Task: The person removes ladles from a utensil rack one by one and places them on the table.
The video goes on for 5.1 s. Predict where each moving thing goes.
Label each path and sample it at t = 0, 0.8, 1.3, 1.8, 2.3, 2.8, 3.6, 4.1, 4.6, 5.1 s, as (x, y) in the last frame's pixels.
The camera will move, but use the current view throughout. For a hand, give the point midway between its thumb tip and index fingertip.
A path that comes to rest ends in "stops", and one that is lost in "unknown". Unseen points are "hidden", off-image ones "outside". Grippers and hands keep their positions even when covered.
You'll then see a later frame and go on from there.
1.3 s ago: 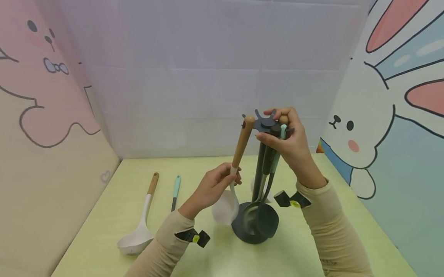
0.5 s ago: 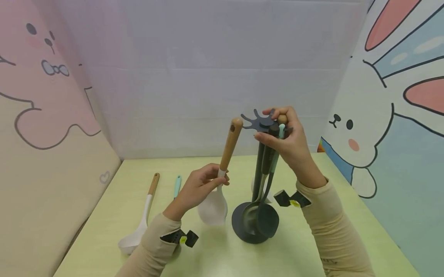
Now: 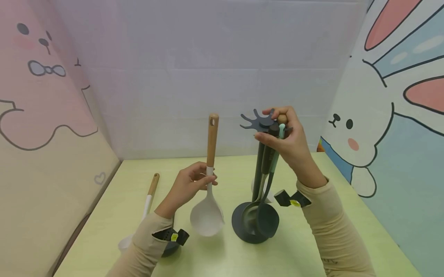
white ladle with wooden handle: (210, 178) (205, 192) (204, 199) (201, 202) (201, 204) (200, 205) stops
left hand: (214, 176) (209, 184) (206, 190) (204, 194) (203, 194) (203, 196) (202, 201) (202, 201) (199, 194) (202, 173)

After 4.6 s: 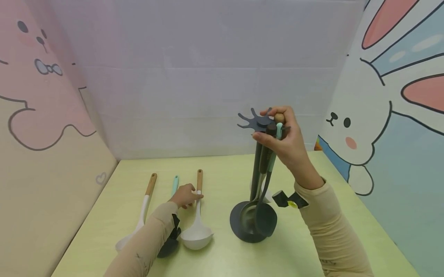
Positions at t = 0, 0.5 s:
left hand: (197, 194) (200, 173)

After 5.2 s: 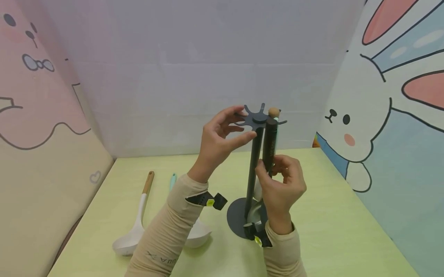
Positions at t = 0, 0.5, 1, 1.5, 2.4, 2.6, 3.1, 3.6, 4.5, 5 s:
steel ladle with black handle: (266, 174) (269, 177) (266, 179) (259, 190) (291, 194) (297, 197) (301, 198) (301, 194) (294, 193) (285, 192)
right hand: (267, 160) (270, 161) (269, 163) (263, 173) (293, 178) (300, 179) (303, 179) (302, 175) (289, 167) (276, 165)

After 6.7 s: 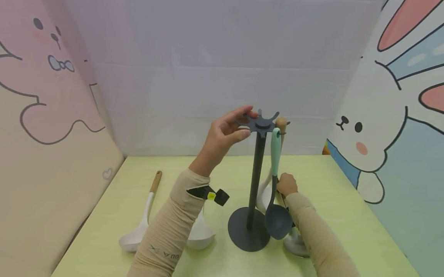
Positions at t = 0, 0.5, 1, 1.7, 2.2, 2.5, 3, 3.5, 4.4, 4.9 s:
dark ladle with mint handle: (275, 182) (275, 182) (275, 182) (273, 185) (270, 186) (268, 185) (267, 183) (268, 184) (300, 177) (328, 170)
left hand: (251, 119) (251, 118) (251, 119) (249, 118) (244, 120) stops
right hand: (277, 185) (280, 178) (299, 142) (272, 175) (267, 185) (266, 186) (264, 185) (265, 185) (298, 180) (326, 169)

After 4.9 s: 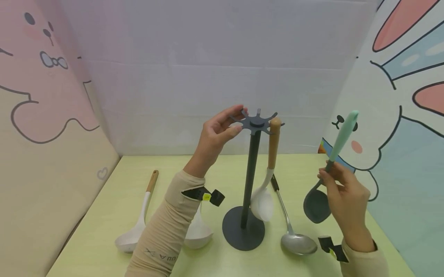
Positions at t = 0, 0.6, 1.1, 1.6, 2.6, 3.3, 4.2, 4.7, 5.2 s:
dark ladle with mint handle: (327, 168) (328, 178) (322, 192) (319, 201) (313, 205) (312, 209) (314, 210) (314, 210) (312, 207)
right hand: (323, 168) (326, 175) (319, 186) (315, 194) (308, 200) (306, 202) (312, 203) (312, 205) (300, 167)

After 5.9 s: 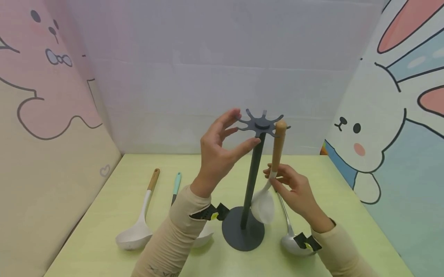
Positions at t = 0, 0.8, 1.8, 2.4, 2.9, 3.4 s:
white ladle with wooden handle: (273, 174) (272, 174) (266, 179) (266, 180) (278, 181) hidden
left hand: (246, 126) (246, 122) (238, 119) stops
right hand: (269, 173) (266, 176) (260, 181) (261, 181) (271, 182) unknown

